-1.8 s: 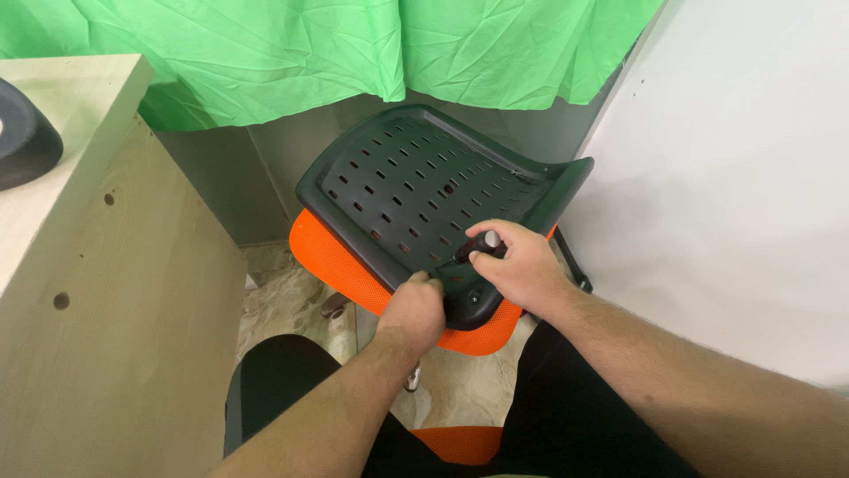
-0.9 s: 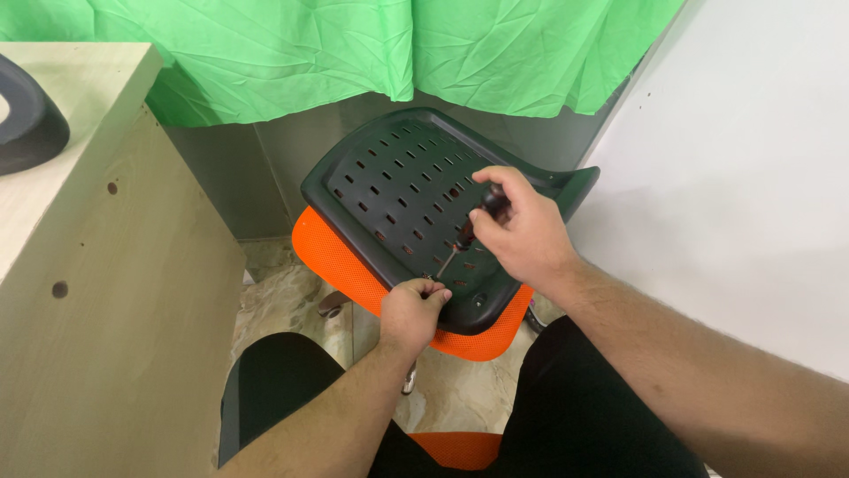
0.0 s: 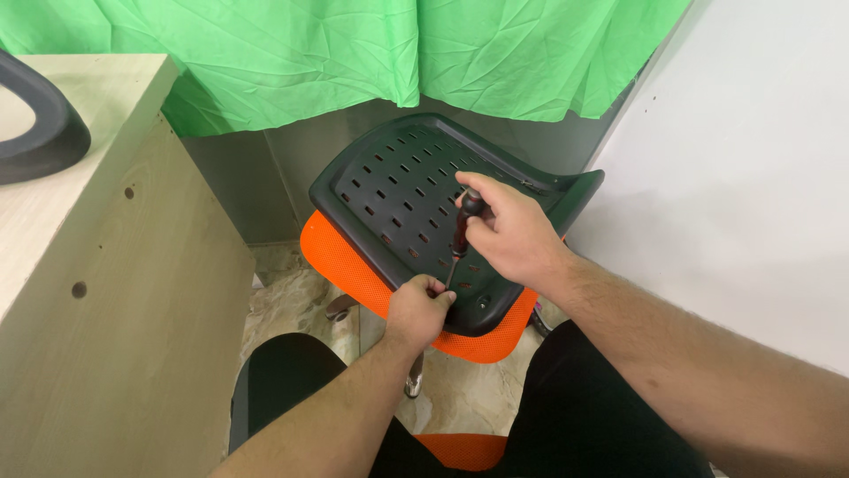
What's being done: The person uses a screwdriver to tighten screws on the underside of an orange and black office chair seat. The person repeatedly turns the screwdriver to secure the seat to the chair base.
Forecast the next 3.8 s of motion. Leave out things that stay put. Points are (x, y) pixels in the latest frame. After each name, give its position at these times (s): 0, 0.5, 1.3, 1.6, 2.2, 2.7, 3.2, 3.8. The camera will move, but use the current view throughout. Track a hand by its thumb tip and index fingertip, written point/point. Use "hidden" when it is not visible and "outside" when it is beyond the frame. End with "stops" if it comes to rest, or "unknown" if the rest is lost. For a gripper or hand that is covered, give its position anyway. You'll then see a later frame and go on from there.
small silver screw: (446, 292) (446, 291) (446, 297) (445, 295) (443, 295) (452, 302) (465, 312) (465, 312)
left hand: (449, 298)/(442, 296) (449, 299)/(445, 297) (446, 301)/(442, 298) (450, 301)/(438, 290) (444, 301)/(438, 298) (469, 261)/(443, 241) (453, 245)/(446, 234) (459, 241)/(445, 225)
right hand: (470, 220)/(458, 175) (465, 223)/(457, 183) (457, 225)/(445, 194) (457, 223)/(442, 184) (463, 210)/(440, 174) (449, 221)/(436, 191) (461, 201)/(438, 194) (451, 217)/(438, 190)

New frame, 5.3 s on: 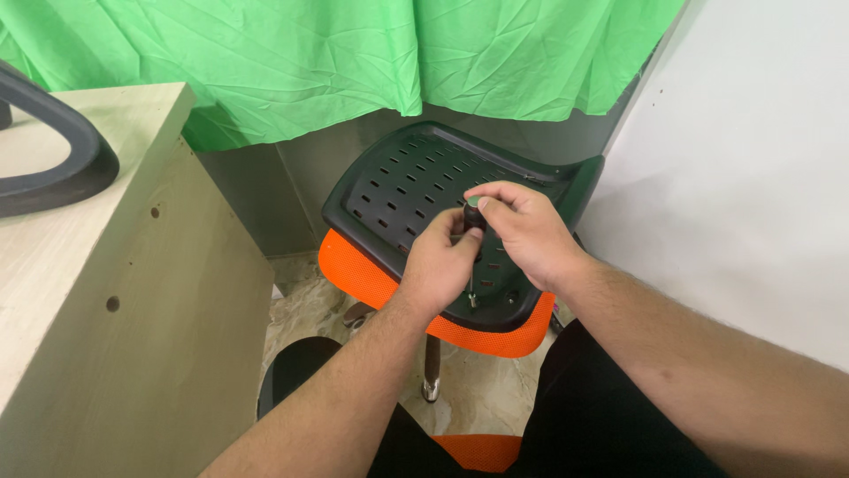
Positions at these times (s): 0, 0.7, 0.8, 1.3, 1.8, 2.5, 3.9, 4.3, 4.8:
left hand: (479, 229)/(473, 215) (480, 239)/(464, 225) (477, 232)/(473, 220) (482, 242)/(464, 231) (487, 231)/(470, 213) (484, 240)/(471, 227) stops

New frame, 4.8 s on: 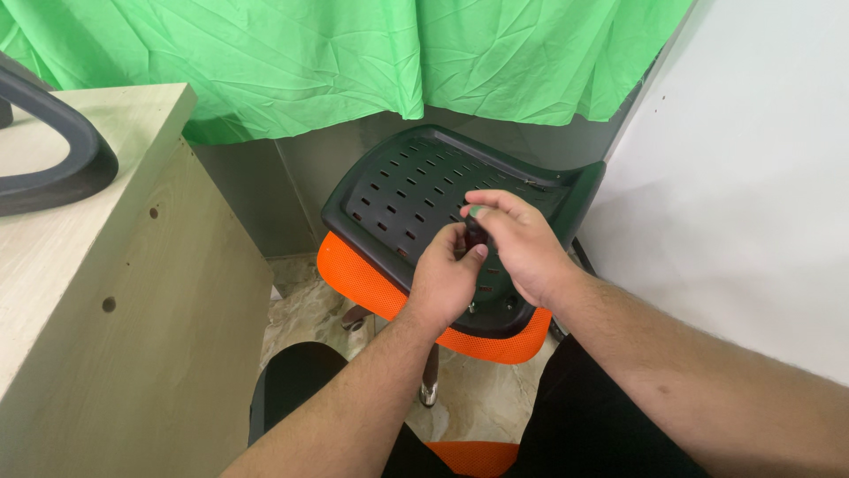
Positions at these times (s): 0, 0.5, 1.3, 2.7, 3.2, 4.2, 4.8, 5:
screwdriver with dark red and black handle: (475, 236) (470, 237) (476, 237) (475, 240) (474, 240) (480, 262) stops
left hand: (485, 246)/(476, 232) (483, 244)/(470, 230) (487, 245)/(473, 225) (490, 248)/(474, 230) (480, 239)/(481, 231) (472, 310)/(468, 308) (471, 310)/(467, 310) (468, 307)/(470, 302)
right hand: (482, 213)/(468, 202) (473, 216)/(472, 206) (482, 211)/(468, 203) (480, 216)/(465, 208) (485, 218)/(466, 204) (478, 253)/(474, 243) (483, 243)/(476, 222) (478, 248)/(469, 220)

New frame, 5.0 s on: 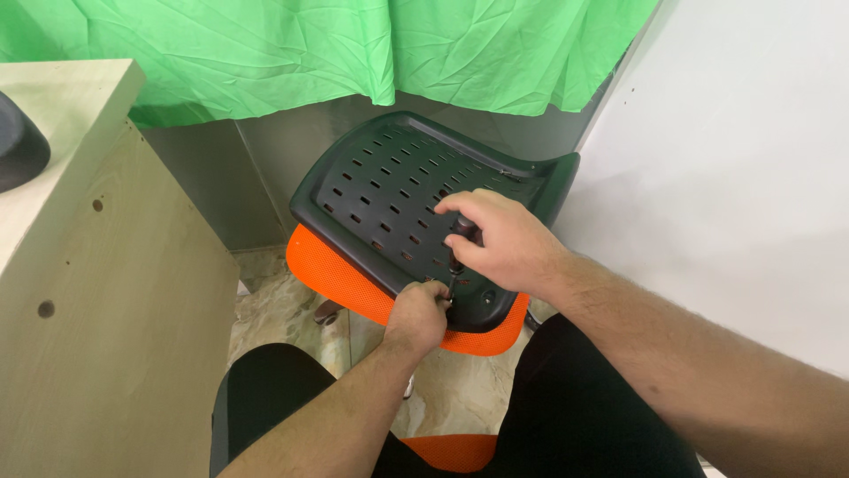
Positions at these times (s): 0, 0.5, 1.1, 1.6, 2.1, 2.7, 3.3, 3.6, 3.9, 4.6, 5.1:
screwdriver with dark red and black handle: (459, 252) (458, 245) (459, 241) (456, 237) stops
left hand: (445, 303)/(447, 297) (477, 268)/(451, 247) (471, 253)/(453, 232) (466, 251)/(457, 228) (457, 238)/(442, 213) (460, 242)/(435, 209) stops
right hand: (455, 244)/(446, 215) (453, 235)/(452, 219) (462, 204)/(446, 208) (463, 210)/(443, 202) (469, 210)/(448, 207) (461, 210)/(442, 204) (465, 209)/(446, 205) (461, 212)/(442, 206) (462, 212)/(441, 205) (449, 215)/(447, 207) (457, 217)/(441, 206)

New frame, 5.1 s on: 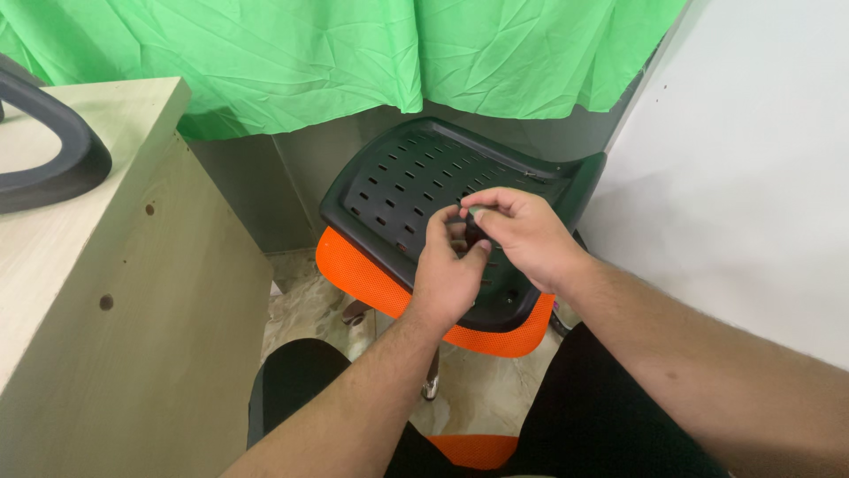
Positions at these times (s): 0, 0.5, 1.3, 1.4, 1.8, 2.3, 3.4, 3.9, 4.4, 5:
screwdriver with dark red and black handle: (474, 234) (475, 235) (477, 235) (478, 234) (482, 243) (489, 242) (525, 242) (541, 230) (534, 243) (525, 244)
left hand: (484, 245)/(458, 212) (479, 242)/(458, 213) (480, 243)/(455, 212) (479, 243)/(458, 212) (495, 254)/(461, 217) (466, 269)/(467, 235) (477, 295)/(476, 294) (470, 296)/(468, 292) (499, 306)/(481, 307) (477, 299)/(475, 297)
right hand: (478, 215)/(463, 205) (481, 217)/(463, 207) (480, 218)/(471, 203) (482, 214)/(462, 206) (476, 215)/(460, 211) (482, 240)/(484, 207) (528, 227)/(530, 227) (544, 216)/(544, 213) (533, 233)/(531, 228) (525, 234)/(527, 234)

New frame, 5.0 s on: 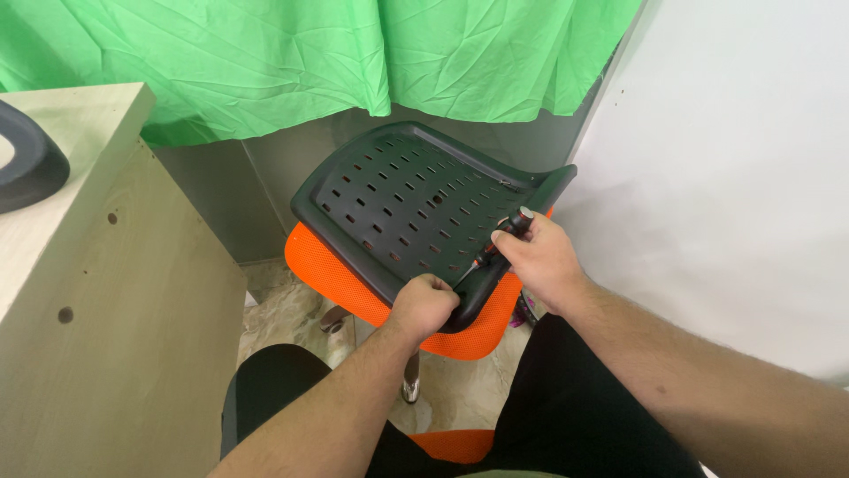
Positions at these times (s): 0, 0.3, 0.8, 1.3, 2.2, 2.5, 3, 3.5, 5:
screwdriver with dark red and black handle: (496, 244) (496, 244) (498, 241) (500, 213) (477, 223) (465, 224) stops
left hand: (453, 300)/(451, 298) (447, 287)/(442, 283) (459, 296)/(453, 292) (457, 293)/(452, 286) (458, 296)/(448, 292) (455, 292)/(453, 286) (457, 296)/(458, 287) (456, 301)/(448, 297) (472, 242)/(458, 234)
right hand: (496, 235)/(498, 235) (499, 233)/(499, 232) (500, 233)/(500, 231) (502, 202)/(515, 156) (475, 221)/(475, 178) (472, 205)/(451, 165) (466, 215)/(455, 176) (465, 209)/(452, 176) (468, 198)/(457, 193)

